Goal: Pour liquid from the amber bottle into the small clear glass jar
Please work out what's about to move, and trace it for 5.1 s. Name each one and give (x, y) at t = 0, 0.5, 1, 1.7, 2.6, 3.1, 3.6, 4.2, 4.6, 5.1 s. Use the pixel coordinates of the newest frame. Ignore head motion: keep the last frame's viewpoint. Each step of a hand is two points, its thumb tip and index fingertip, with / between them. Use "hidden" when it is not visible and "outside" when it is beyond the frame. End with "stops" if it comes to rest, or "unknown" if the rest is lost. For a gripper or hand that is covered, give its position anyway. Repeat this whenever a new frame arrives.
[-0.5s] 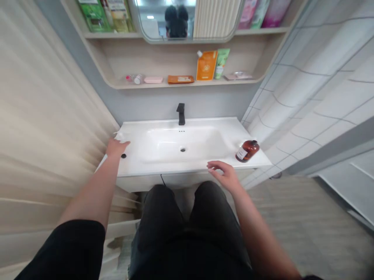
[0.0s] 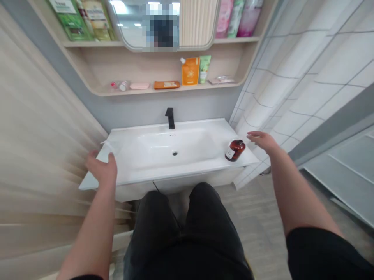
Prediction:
small clear glass jar: hidden (233, 136) (172, 166) (174, 173) (177, 171) (175, 174) (176, 176) (176, 175) stops
white pump cap: hidden (238, 131) (178, 156) (177, 166) (175, 167) (171, 168) (173, 169) (172, 169) (167, 161) (157, 165)
left hand: (112, 154)/(99, 152) (123, 169)/(116, 164) (177, 175)/(172, 151) (169, 173)/(166, 154) (182, 173)/(177, 154) (180, 172)/(175, 160) (180, 175)/(175, 155) (177, 171)/(172, 155) (171, 163)/(168, 153) (164, 165)/(159, 157)
right hand: (248, 135)/(248, 136) (234, 128)/(237, 130) (181, 156)/(175, 148) (173, 183)/(175, 161) (173, 183)/(174, 162) (172, 186)/(172, 164) (171, 186)/(172, 164) (172, 186)/(173, 164) stops

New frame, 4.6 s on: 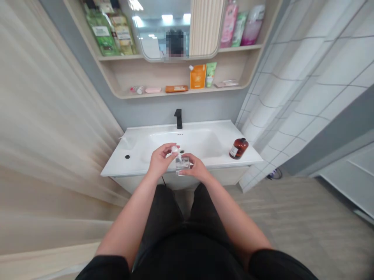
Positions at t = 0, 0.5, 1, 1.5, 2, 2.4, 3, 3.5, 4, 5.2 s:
small clear glass jar: (182, 164) (181, 164) (184, 155) (185, 155) (183, 155) (178, 158) (167, 156) (159, 152) (164, 145) (169, 146)
white pump cap: (175, 149) (167, 153) (107, 167) (114, 163) (119, 161) stops
amber bottle with white label: (238, 149) (238, 149) (238, 149) (238, 149) (238, 149) (238, 149) (238, 149) (231, 145) (188, 146) (183, 149)
left hand: (178, 153)/(176, 146) (173, 155)/(168, 148) (114, 161)/(111, 164) (120, 161)/(116, 164) (122, 159)/(117, 155) (181, 168)/(174, 152) (171, 163)/(163, 152) (164, 157)/(156, 148) (167, 151)/(161, 142) (172, 152)/(166, 142)
right hand: (179, 174)/(181, 158) (177, 173)/(179, 157) (179, 162)/(183, 151) (180, 160)/(185, 149) (179, 161)/(183, 150) (175, 165)/(176, 151) (230, 154)/(243, 152) (222, 146)/(232, 141) (183, 151)/(187, 142) (179, 157)/(182, 146)

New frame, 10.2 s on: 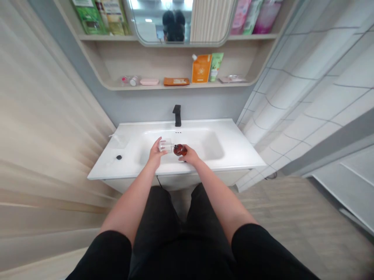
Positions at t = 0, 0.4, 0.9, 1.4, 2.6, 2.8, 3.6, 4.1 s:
small clear glass jar: (165, 146) (165, 146) (166, 146) (166, 146) (166, 143) (167, 143) (168, 140) (172, 136)
left hand: (168, 151)/(162, 138) (168, 152)/(162, 137) (167, 152)/(162, 137) (168, 152)/(162, 136) (169, 149)/(165, 133) (169, 149)/(166, 133) (170, 147)/(169, 130) (173, 144)/(174, 126)

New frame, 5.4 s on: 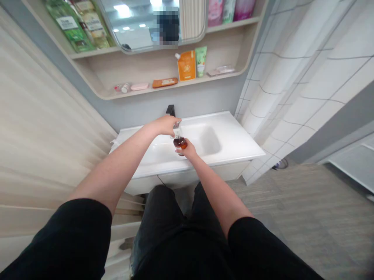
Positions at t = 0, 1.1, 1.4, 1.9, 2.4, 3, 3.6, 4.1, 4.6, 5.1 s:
small clear glass jar: (176, 128) (174, 129) (161, 138) (158, 146) (160, 147) (160, 146) (167, 149) (176, 148) (188, 142) (176, 150)
white pump cap: (113, 166) (113, 166) (113, 166) (113, 166) (113, 166) (113, 166) (113, 166) (110, 167) (108, 168) (152, 150)
amber bottle with white label: (181, 145) (181, 145) (180, 145) (190, 140) (231, 132) stops
left hand: (173, 138)/(182, 125) (173, 138)/(177, 123) (163, 143)/(156, 134) (164, 152)/(155, 145) (164, 152)/(156, 146) (164, 152)/(157, 146) (169, 155)/(164, 146) (127, 156)/(125, 153) (112, 167)/(108, 168) (155, 149)/(155, 148)
right hand: (176, 151)/(180, 140) (175, 151)/(180, 140) (176, 152)/(181, 141) (186, 144)/(193, 135) (224, 133)/(235, 127) (224, 134)/(224, 135) (170, 153)/(170, 144) (172, 154)/(176, 145) (181, 144)/(189, 138) (174, 157)/(175, 147)

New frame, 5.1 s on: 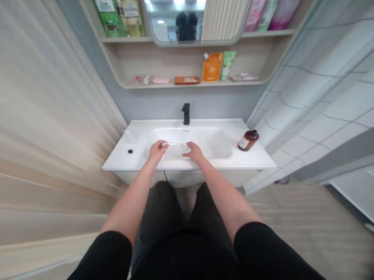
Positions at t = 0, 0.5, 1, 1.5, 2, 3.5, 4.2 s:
white pump cap: (165, 145) (177, 148) (177, 150) (176, 151) (177, 149) (172, 151) hidden
left hand: (168, 145)/(167, 143) (178, 149)/(177, 149) (177, 152)/(179, 148) (177, 152)/(178, 148) (177, 152)/(178, 147) (175, 154)/(177, 146) unknown

